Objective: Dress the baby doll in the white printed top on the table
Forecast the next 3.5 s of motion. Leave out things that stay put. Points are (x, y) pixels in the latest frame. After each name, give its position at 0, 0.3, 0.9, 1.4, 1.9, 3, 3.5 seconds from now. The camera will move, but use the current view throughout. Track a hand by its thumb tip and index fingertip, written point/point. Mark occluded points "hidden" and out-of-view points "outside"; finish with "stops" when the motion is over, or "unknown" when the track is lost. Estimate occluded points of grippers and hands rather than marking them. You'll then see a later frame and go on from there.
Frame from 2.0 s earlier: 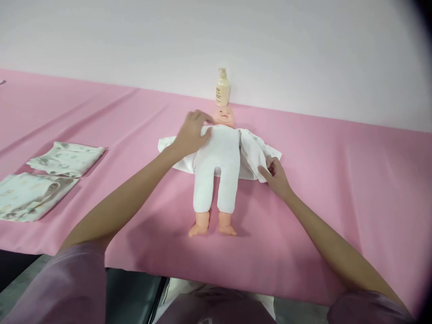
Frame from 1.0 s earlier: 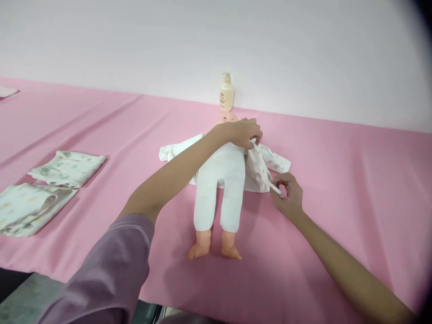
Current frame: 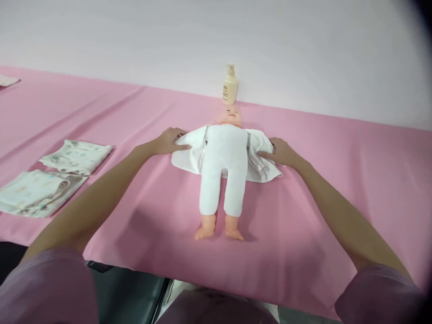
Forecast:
white baby top: (255, 155) (262, 152) (266, 152) (268, 151) stops
left hand: (192, 148)/(189, 139) (199, 141)/(195, 135) (188, 136)/(179, 137) (243, 122)/(239, 114) (277, 127)/(279, 123) (240, 158)/(243, 155) (222, 171)/(222, 168)
right hand: (255, 153)/(265, 149) (267, 147)/(278, 145) (284, 155)/(287, 147) (271, 137)/(277, 136) (281, 150)/(288, 151) (278, 191)/(269, 179) (258, 180)/(258, 176)

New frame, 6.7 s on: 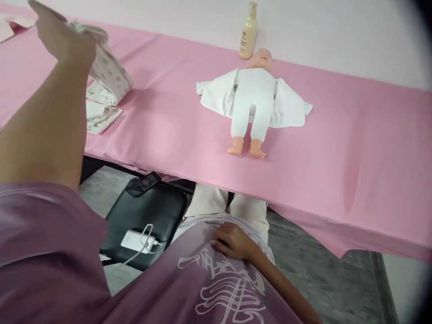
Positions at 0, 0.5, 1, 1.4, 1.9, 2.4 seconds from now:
cream printed baby pants: hidden (251, 38) (296, 253) (273, 248) (276, 257) (262, 248)
right hand: (211, 244)/(216, 246) (246, 256)/(246, 259) (280, 258)/(317, 277) (280, 252)/(284, 252) (293, 255)/(291, 253) (273, 245)/(271, 239)

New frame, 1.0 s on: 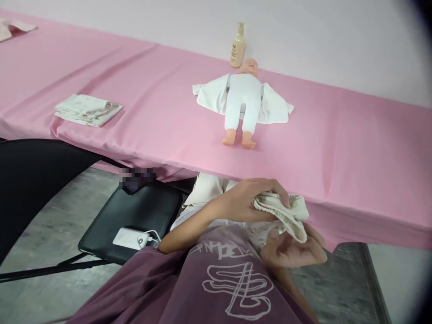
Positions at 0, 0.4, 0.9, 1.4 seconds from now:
cream printed baby pants: (282, 216) (264, 220) (267, 227) (254, 223)
left hand: (287, 226)/(285, 207) (269, 230)/(270, 213) (250, 255)/(261, 218) (246, 246)/(249, 229)
right hand: (270, 225)/(300, 233) (270, 224)/(273, 221) (281, 221)/(279, 220) (264, 217)/(262, 212)

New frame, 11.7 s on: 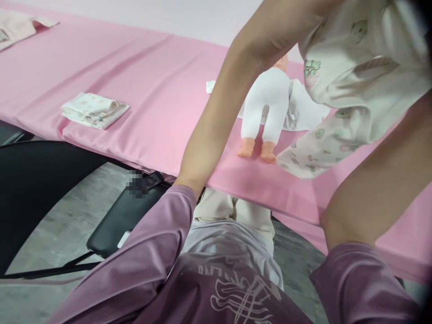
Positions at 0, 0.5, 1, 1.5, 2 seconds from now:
cream printed baby pants: hidden hidden (270, 113) (259, 157) (259, 158)

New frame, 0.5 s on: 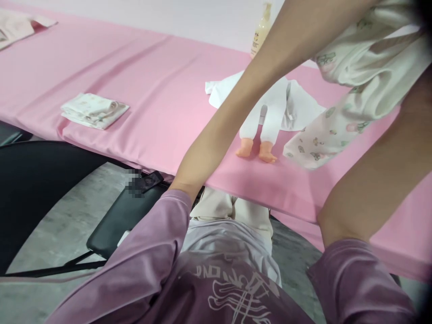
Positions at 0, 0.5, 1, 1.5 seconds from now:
cream printed baby pants: hidden (268, 113) (257, 157) (258, 158)

